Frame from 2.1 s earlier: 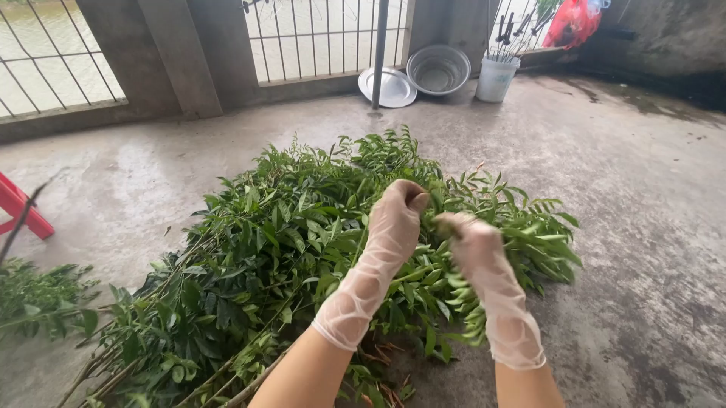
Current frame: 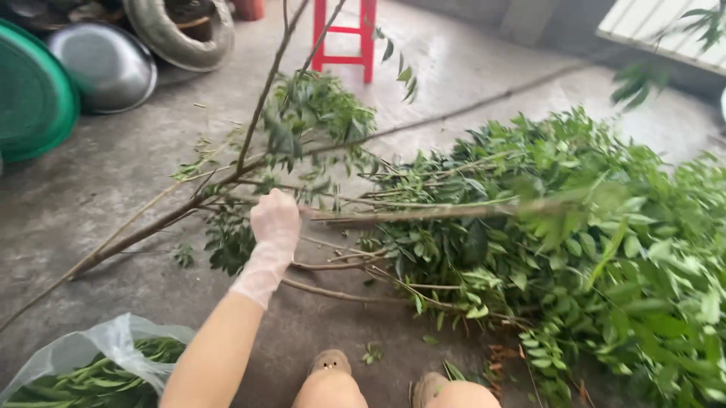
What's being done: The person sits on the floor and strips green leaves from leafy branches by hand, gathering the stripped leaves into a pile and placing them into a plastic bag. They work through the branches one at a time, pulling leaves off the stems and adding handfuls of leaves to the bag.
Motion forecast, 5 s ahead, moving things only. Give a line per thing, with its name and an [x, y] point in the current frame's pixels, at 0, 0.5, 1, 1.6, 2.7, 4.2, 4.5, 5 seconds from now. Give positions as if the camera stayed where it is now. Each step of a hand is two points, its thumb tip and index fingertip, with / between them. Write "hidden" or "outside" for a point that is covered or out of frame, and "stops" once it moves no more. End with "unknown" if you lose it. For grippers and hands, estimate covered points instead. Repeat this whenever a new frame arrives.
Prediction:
translucent plastic bag: [96, 368] [96, 368] [96, 368] [96, 368] outside outside outside outside
large forked branch: [240, 172] [179, 110] [208, 166] [222, 168] stops
bunch of stripped leaves: hidden hidden hidden [360, 292] outside outside hidden hidden
left hand: [288, 200]/[282, 205] [170, 8]/outside [221, 202]/[214, 202] [380, 239]/[372, 217] outside outside outside outside

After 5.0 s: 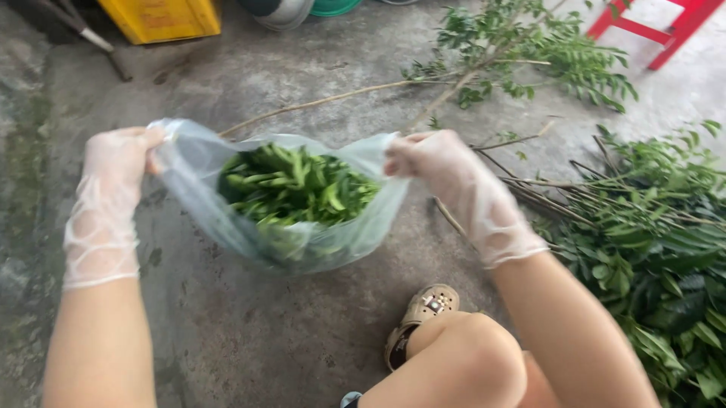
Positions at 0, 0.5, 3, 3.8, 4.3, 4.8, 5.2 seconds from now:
translucent plastic bag: [289, 204] [366, 211] [366, 211] [366, 211] [366, 211] [366, 211] hidden
long slender leafy branch: hidden hidden [689, 233] outside outside outside outside
left hand: [169, 137]/[170, 144] [357, 135]/[346, 127] [582, 208]/[568, 205] outside outside outside outside
right hand: [389, 150]/[386, 165] [468, 190]/[465, 195] [615, 381]/[594, 377] [701, 282]/[701, 275] [716, 315]/outside [689, 283]/[697, 276] [645, 330]/[639, 328]

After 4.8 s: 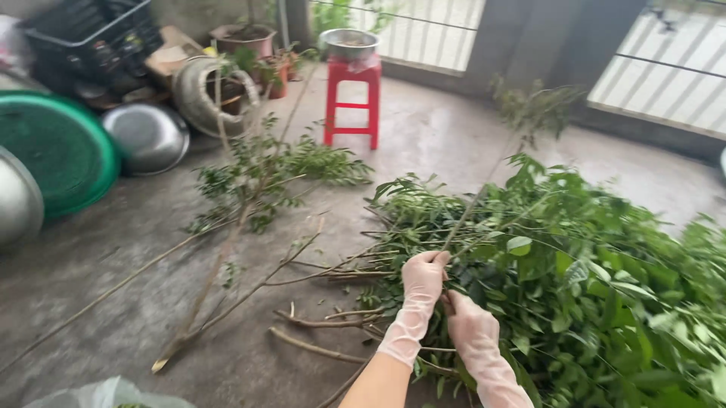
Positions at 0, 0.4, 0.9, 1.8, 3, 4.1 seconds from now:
long slender leafy branch: [447, 244] [426, 229] [452, 244] [470, 247] [487, 270] [479, 243]
bunch of leafy sprigs: hidden hidden [503, 355] [469, 355] [544, 253] [489, 339]
left hand: [448, 253]/[447, 258] [433, 234]/[434, 240] [451, 252]/[450, 249] [468, 259]/[465, 257] [460, 278]/[456, 277] [466, 254]/[462, 261]
right hand: [443, 303]/[444, 295] [448, 353]/[445, 354] [459, 274]/[457, 276] [492, 258]/[495, 264] [541, 261]/[539, 270] [505, 262]/[508, 261]

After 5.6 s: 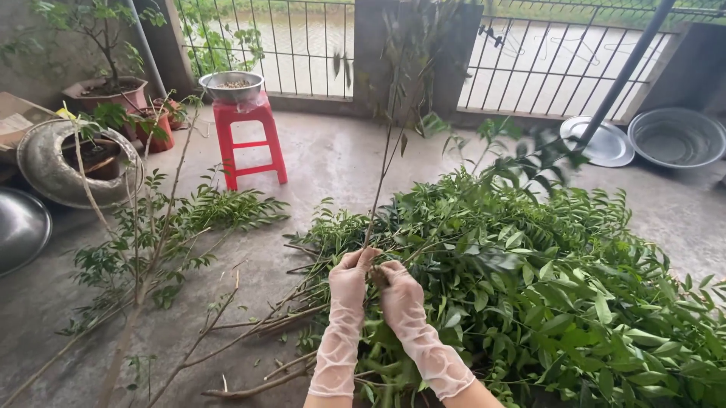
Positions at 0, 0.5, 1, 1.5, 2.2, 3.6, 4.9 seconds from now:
long slender leafy branch: [366, 244] [344, 249] [312, 236] [255, 234] [298, 227] [326, 247] [298, 262]
bunch of leafy sprigs: [388, 351] [374, 358] [358, 357] [325, 343] [344, 313] [349, 355] [384, 313]
left hand: [368, 249]/[374, 250] [354, 249]/[359, 254] [356, 253]/[301, 214] [263, 229]/[258, 224] [297, 243]/[287, 244] [321, 269]/[323, 273] [335, 276]/[332, 269]
right hand: [377, 273]/[376, 269] [372, 272]/[368, 260] [325, 285]/[322, 274] [285, 311]/[276, 305] [316, 233]/[311, 224] [335, 252]/[340, 250] [358, 254]/[350, 242]

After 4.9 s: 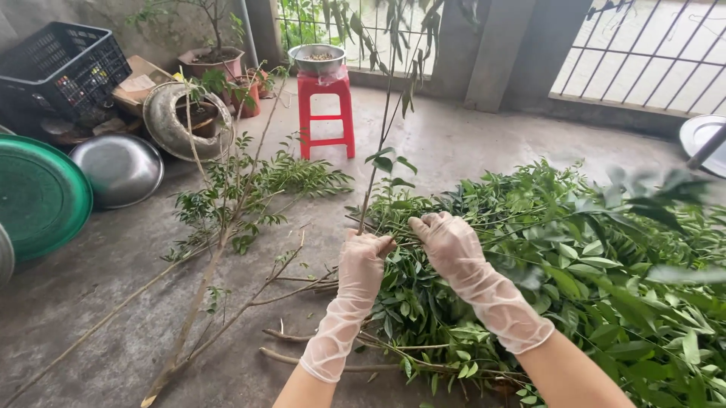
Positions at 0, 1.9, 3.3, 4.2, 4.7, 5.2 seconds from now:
long slender leafy branch: [362, 227] [196, 83] [206, 254] stops
bunch of leafy sprigs: [437, 289] [502, 334] [258, 305] outside outside outside
left hand: [394, 245]/[393, 238] [192, 80]/[195, 84] [164, 278]/[186, 273] outside outside outside
right hand: [419, 229]/[413, 216] [583, 266]/[566, 274] [402, 278]/[396, 282] outside outside [164, 392]/[169, 393]

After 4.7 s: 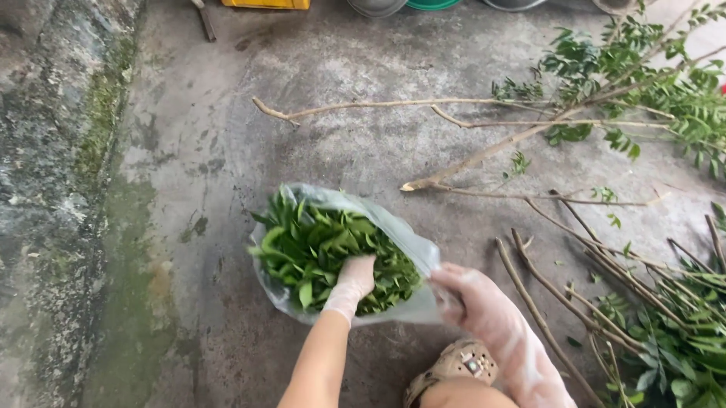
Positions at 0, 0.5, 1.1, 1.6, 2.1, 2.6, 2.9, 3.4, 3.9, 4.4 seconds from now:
translucent plastic bag: [354, 258] [362, 257] [437, 271] [439, 275] [436, 280] [430, 276] [412, 284] [419, 274] [415, 253] [387, 256]
bunch of leafy sprigs: [323, 240] [335, 246] [378, 283] [392, 271] [412, 247] [404, 276] [385, 279] [396, 276] hidden hidden
left hand: [369, 268]/[372, 263] [394, 280]/[400, 254] [398, 249]/[402, 253] [339, 247]/[321, 257] [387, 297]/[382, 295] [360, 270]/[370, 260] [350, 255]/[359, 247] [356, 259]/[360, 253] [308, 200]/[325, 203] [400, 216]/[389, 200]
right hand: [435, 276]/[426, 281] [486, 234]/[481, 235] [424, 286]/[411, 248] [431, 279]/[426, 273] [459, 282]/[459, 286] [410, 307]/[411, 303] [399, 321]/[398, 314] [395, 313]/[372, 275] [425, 300]/[404, 269] [594, 366]/[609, 342]

